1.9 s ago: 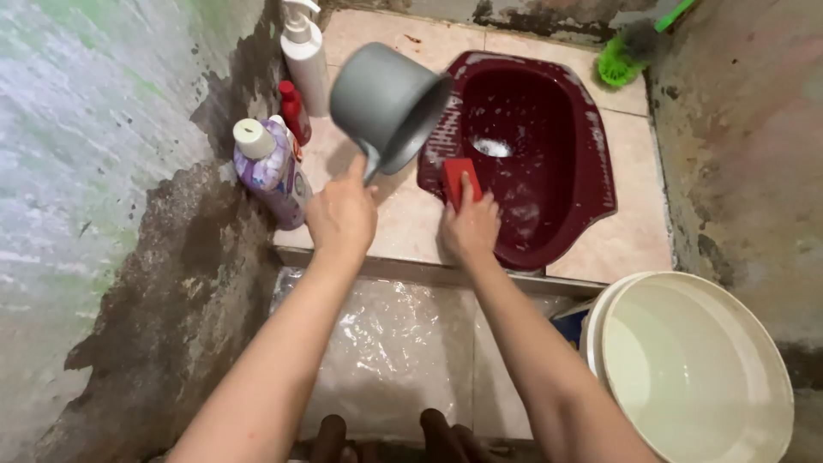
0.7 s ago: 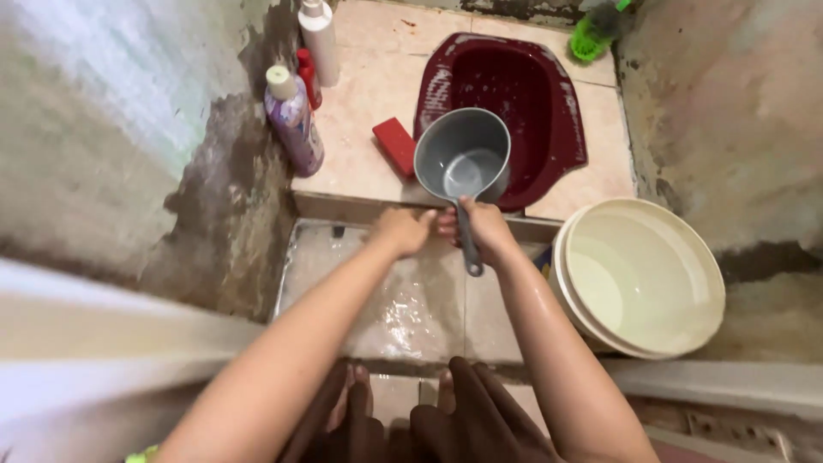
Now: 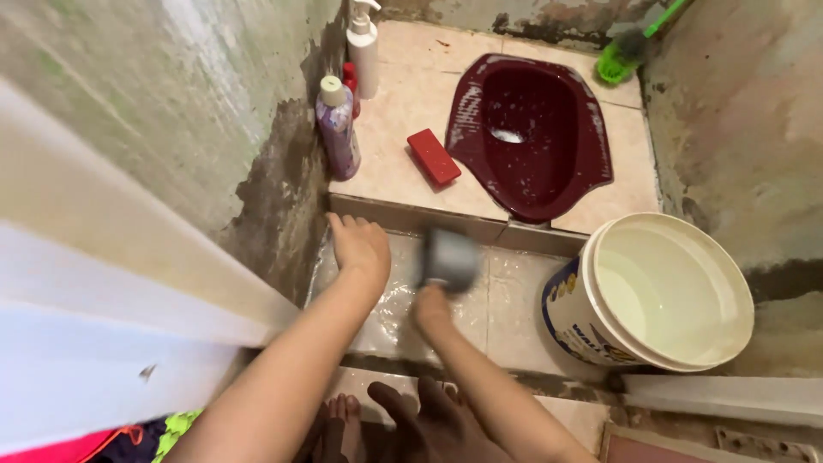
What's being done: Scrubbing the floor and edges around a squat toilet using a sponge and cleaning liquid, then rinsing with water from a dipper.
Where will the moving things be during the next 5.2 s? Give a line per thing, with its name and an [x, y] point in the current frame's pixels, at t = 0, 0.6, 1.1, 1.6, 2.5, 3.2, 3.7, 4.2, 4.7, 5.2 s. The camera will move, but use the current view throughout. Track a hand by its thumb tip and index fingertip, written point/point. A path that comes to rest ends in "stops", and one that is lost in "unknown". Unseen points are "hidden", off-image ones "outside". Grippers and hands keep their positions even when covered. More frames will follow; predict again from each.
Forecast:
gray plastic water dipper: [449, 261] [405, 241] [573, 154] [594, 153] [483, 272] [408, 242] [550, 152] [573, 116] [503, 285] [366, 262]
left hand: [366, 246]/[359, 234] [371, 241]/[363, 225] [365, 251]/[361, 228] [362, 257]/[357, 234] [370, 250]/[362, 236] [384, 248]/[375, 228] [369, 259]/[360, 242] [357, 255]/[348, 241] [355, 253]/[346, 237] [358, 248]/[345, 232]
right hand: [422, 296]/[426, 295] [449, 260]/[441, 273] [575, 196]/[588, 192] [583, 208]/[589, 193] [464, 306]/[471, 299] [456, 274]/[447, 274] [543, 196]/[562, 180] [553, 190]/[563, 173] [490, 317]/[502, 306] [390, 309]/[386, 295]

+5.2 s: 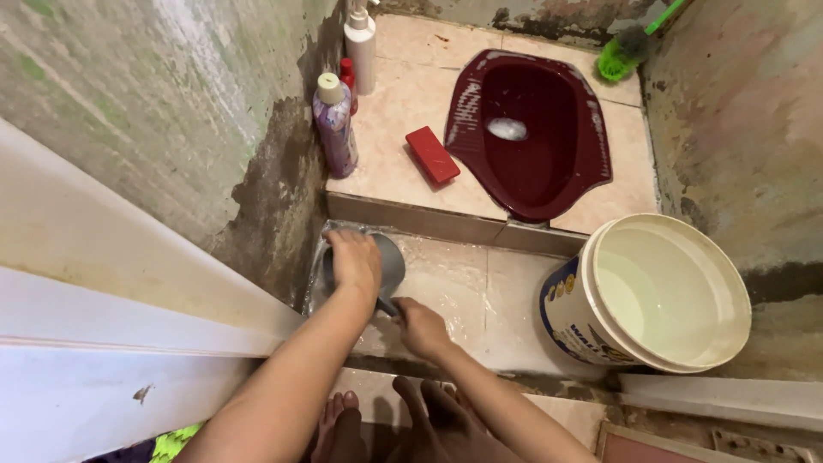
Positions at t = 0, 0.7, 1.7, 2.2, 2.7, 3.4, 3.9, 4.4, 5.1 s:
gray plastic water dipper: [373, 268] [553, 167] [603, 127] [501, 294] [389, 263] [488, 223] [595, 167] [601, 132] [418, 268]
red rectangular scrub brush: [432, 156] [432, 156] [408, 176] [358, 166] [361, 169] [359, 168] [361, 175] stops
left hand: [366, 254]/[353, 237] [380, 225]/[378, 196] [433, 187]/[417, 153] [376, 190]/[352, 136] [380, 188]/[352, 149] [380, 188]/[348, 153] stops
right hand: [397, 317]/[393, 302] [584, 228]/[584, 219] [593, 197]/[604, 186] [504, 321]/[513, 318] [398, 314]/[397, 304] [536, 246]/[524, 250] [577, 211]/[599, 201] [557, 211]/[576, 189] [415, 334]/[418, 316]

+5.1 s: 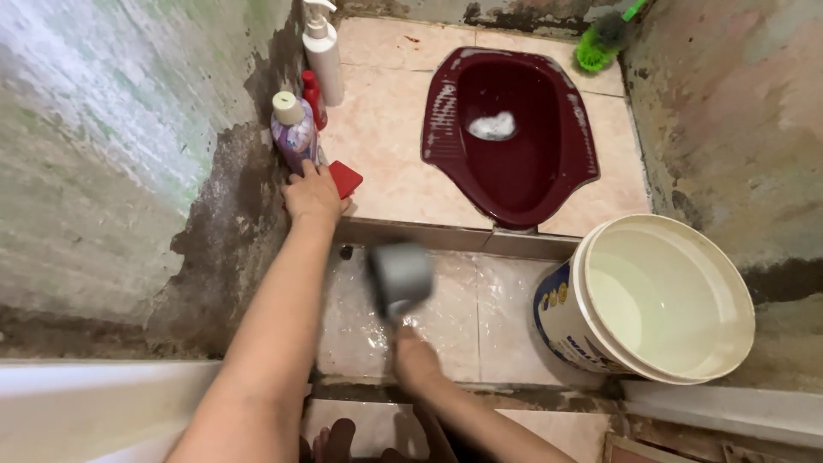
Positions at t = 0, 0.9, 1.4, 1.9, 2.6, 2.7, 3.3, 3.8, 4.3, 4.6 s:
gray plastic water dipper: [400, 279] [557, 151] [569, 113] [504, 303] [371, 290] [390, 271] [578, 138] [495, 207] [435, 275] [354, 280]
right hand: [401, 350]/[403, 330] [544, 212]/[553, 198] [550, 207]/[557, 185] [485, 356]/[494, 334] [433, 315]/[418, 326] [454, 308]/[438, 308] [560, 206]/[576, 180] [501, 276]/[504, 258] [419, 341]/[419, 319] [394, 318]/[383, 321]

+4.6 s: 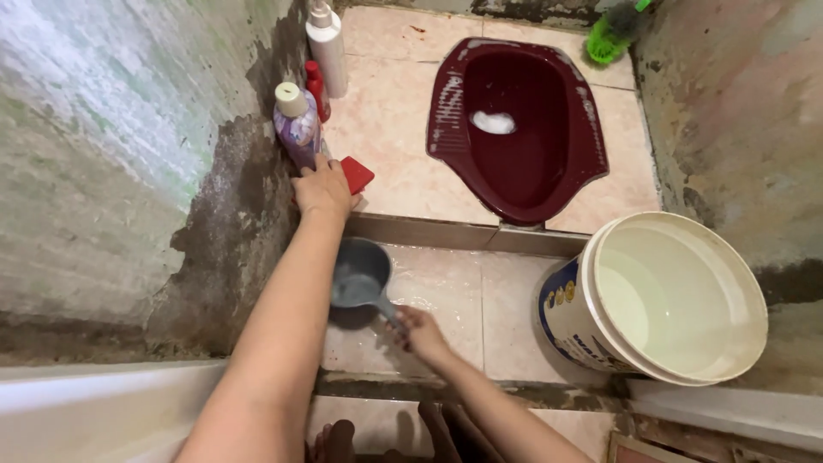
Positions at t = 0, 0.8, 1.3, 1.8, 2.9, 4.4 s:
gray plastic water dipper: [358, 277] [533, 142] [589, 111] [468, 300] [448, 244] [447, 274]
right hand: [398, 316]/[387, 319] [565, 189]/[561, 183] [566, 198]/[583, 168] [474, 360]/[478, 354] [484, 307]/[475, 295] [421, 332]/[428, 325]

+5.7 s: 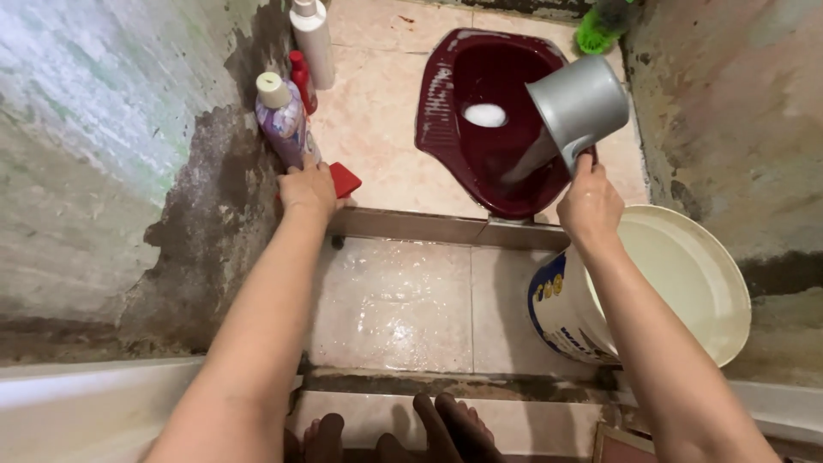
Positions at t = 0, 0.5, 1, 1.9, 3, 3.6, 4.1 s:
gray plastic water dipper: [577, 107] [452, 297] [393, 263] [494, 180] [493, 319] [329, 280] [419, 258]
right hand: [576, 192]/[579, 163] [469, 341]/[477, 328] [384, 333]/[382, 315] [534, 245]/[528, 230] [478, 361]/[486, 345] [356, 333]/[349, 310] [492, 303]/[475, 292]

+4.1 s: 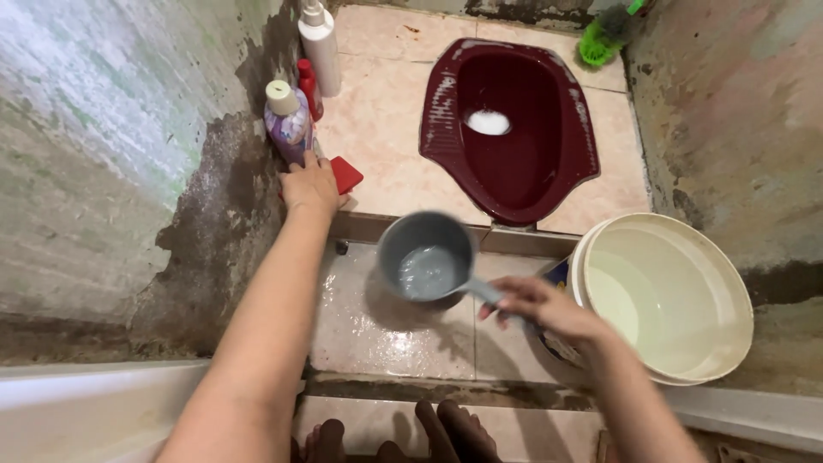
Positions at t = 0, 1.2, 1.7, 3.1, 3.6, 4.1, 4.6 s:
gray plastic water dipper: [427, 258] [466, 300] [386, 269] [578, 108] [502, 313] [351, 278] [412, 293]
right hand: [500, 303]/[482, 292] [475, 340]/[480, 317] [385, 328]/[389, 311] [577, 205]/[580, 174] [499, 360]/[495, 348] [377, 340]/[373, 303] [482, 320]/[465, 317]

